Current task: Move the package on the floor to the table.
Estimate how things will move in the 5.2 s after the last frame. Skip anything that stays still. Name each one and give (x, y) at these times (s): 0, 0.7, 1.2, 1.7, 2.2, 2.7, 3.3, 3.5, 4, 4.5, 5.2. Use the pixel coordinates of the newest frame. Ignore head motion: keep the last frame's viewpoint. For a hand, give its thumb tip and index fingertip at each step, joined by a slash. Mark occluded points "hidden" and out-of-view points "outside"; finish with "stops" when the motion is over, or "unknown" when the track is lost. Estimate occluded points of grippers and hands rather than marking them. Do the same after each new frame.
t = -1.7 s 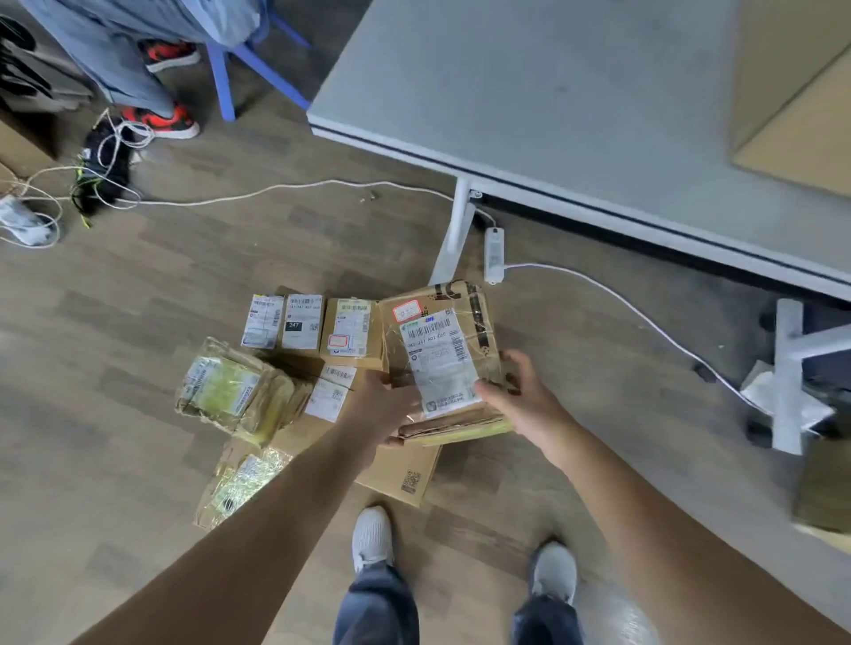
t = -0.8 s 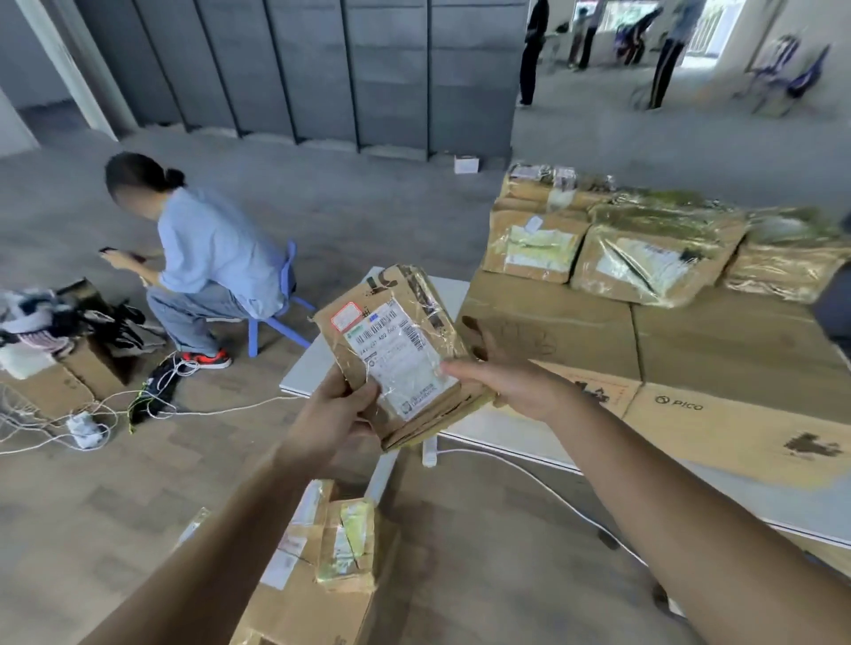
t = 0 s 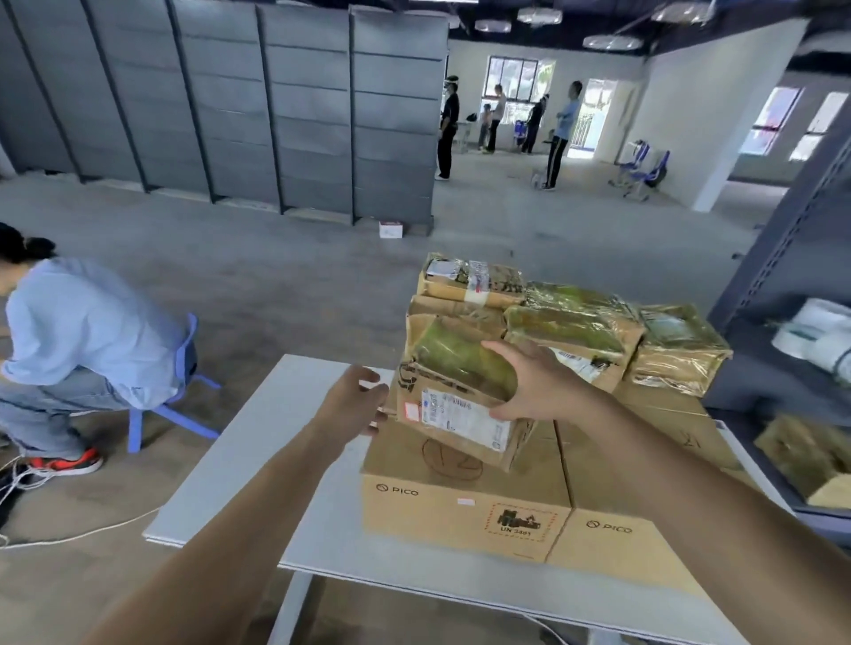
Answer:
taped parcel with white label and red sticker: (463, 394) (436, 372) (441, 372) (450, 378) (453, 375) (447, 372) stops
left hand: (381, 388)/(378, 379) (413, 320)/(411, 316) (420, 327)/(422, 326) (420, 321)/(418, 329) (419, 317)/(416, 325) (389, 340)/(387, 342) (302, 626)/(287, 606) outside outside outside outside
right hand: (490, 415)/(482, 340) (459, 383)/(446, 322) (466, 381)/(455, 322) (481, 390)/(517, 347) (493, 387)/(508, 368) (501, 406)/(523, 390) outside/(383, 612) outside outside outside outside

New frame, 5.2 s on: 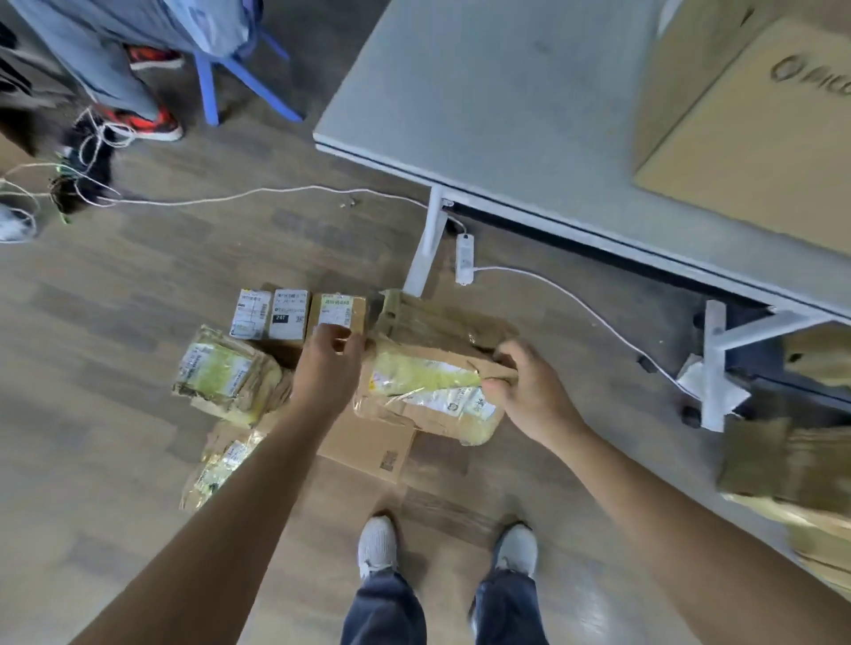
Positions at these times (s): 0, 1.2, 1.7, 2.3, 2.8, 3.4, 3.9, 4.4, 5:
worn parcel with yellow tape over torn label: (436, 372) outside outside outside outside outside outside outside outside

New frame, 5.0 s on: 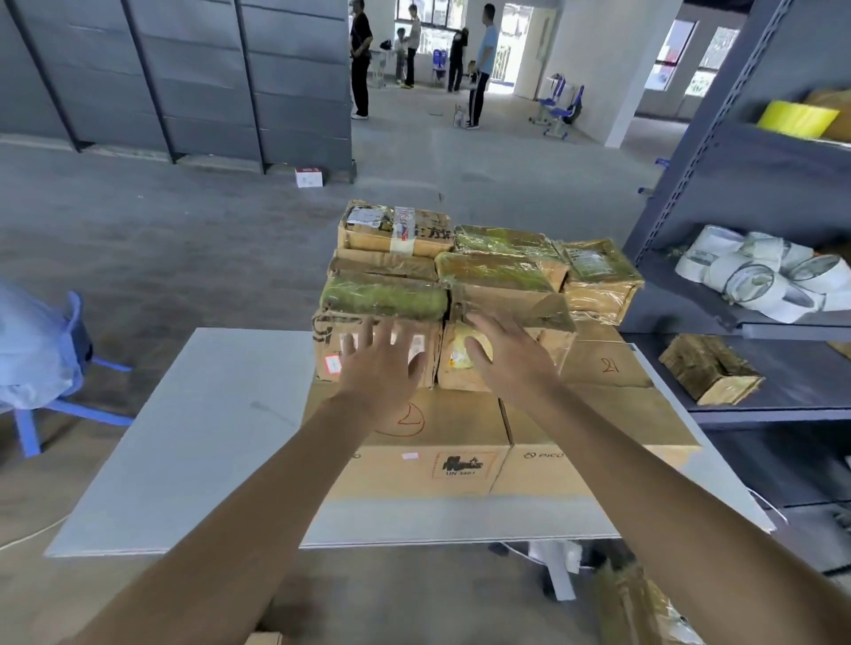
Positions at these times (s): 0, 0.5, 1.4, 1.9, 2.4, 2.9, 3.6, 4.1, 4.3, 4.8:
wide cardboard box with yellow-green label: hidden hidden outside outside outside outside outside outside outside (706, 447)
left hand: (421, 351)/(409, 326) outside/(287, 613) outside outside outside outside outside outside outside (565, 416)/(561, 415)
right hand: (469, 336)/(470, 310) (389, 625)/(381, 563) outside outside outside outside outside outside outside (814, 450)/(759, 418)

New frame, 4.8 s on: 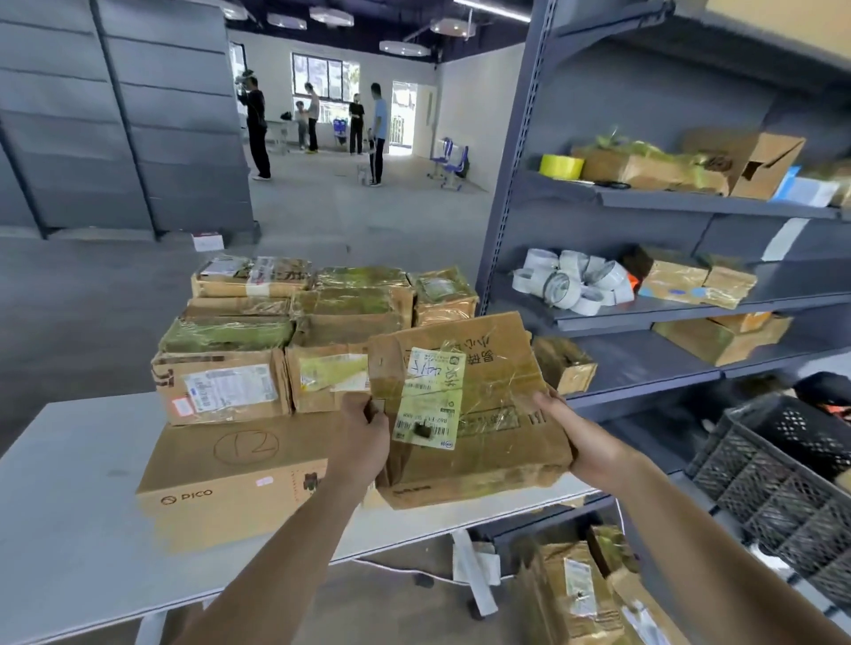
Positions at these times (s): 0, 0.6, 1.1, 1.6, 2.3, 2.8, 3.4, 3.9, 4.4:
worn parcel with yellow tape over torn label: (335, 364) (359, 359) (360, 361) (351, 360) (351, 357) (355, 358) (353, 360) (350, 357) (345, 357)
wide cardboard box with yellow-green label: (465, 408) (522, 373) (503, 350) (476, 353) (469, 348) stops
left hand: (372, 409)/(373, 410) (419, 340)/(412, 318) (375, 354)/(393, 327) (389, 350)/(401, 329) (378, 350)/(380, 328) (339, 370)/(346, 318) (314, 328)/(298, 312) (313, 373)/(315, 318) (446, 361)/(431, 313)
right hand: (529, 394)/(516, 382) (566, 354)/(548, 363) (535, 334)/(519, 344) (511, 337)/(502, 349) (473, 327)/(471, 314) (406, 313)/(383, 296) (388, 310)/(390, 312) (390, 315)/(389, 306) (457, 304)/(457, 302)

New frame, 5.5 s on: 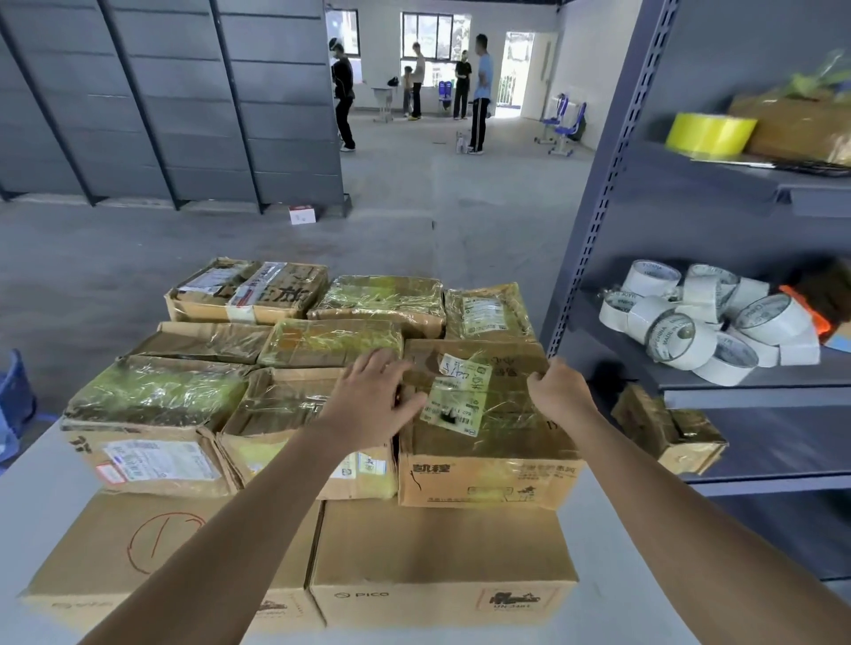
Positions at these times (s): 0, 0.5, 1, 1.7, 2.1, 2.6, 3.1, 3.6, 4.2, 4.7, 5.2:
left hand: (427, 396)/(410, 360) (404, 388)/(393, 355) (408, 375)/(395, 349) (400, 388)/(386, 355) (402, 383)/(385, 359) (431, 335)/(426, 310) (442, 348)/(429, 310) (443, 344)/(429, 313) (437, 335)/(429, 312) (433, 334)/(427, 313) (413, 342)/(403, 316)
right hand: (538, 373)/(551, 363) (545, 378)/(552, 368) (486, 379)/(499, 357) (484, 375)/(498, 355) (486, 374)/(500, 356) (519, 335)/(531, 331) (532, 324)/(531, 340) (526, 319)/(527, 341) (509, 322)/(527, 329) (523, 324)/(525, 335) (510, 346)/(530, 328)

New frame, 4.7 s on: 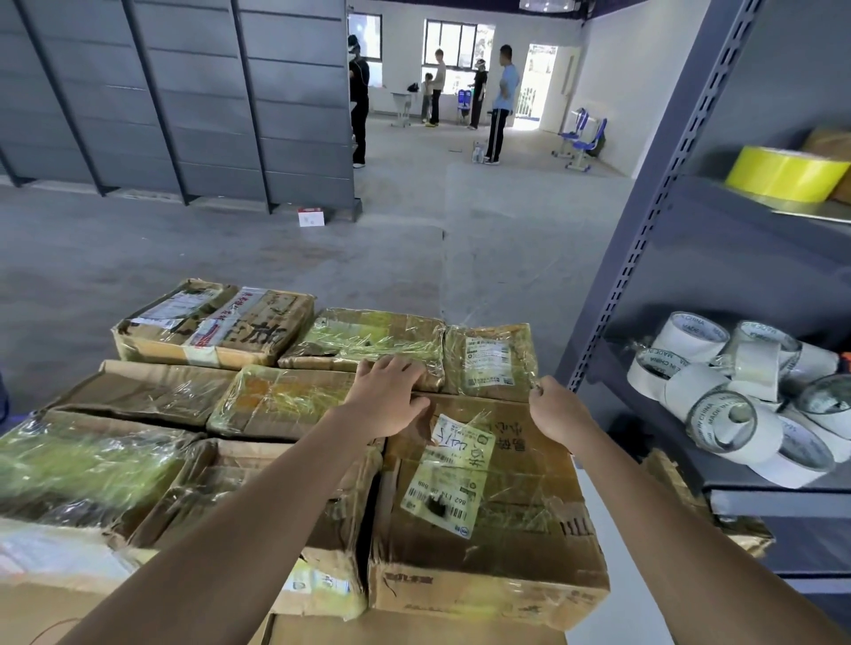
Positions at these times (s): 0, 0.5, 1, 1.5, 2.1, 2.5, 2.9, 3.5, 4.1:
wide cardboard box with yellow-green label: (485, 505) (487, 503) (469, 531) stops
left hand: (428, 395)/(423, 365) (401, 413)/(392, 374) (350, 457)/(341, 422) (324, 518)/(319, 478) outside unknown
right hand: (537, 386)/(539, 397) (521, 418)/(546, 395) (442, 483)/(467, 448) (407, 502)/(435, 457) outside unknown

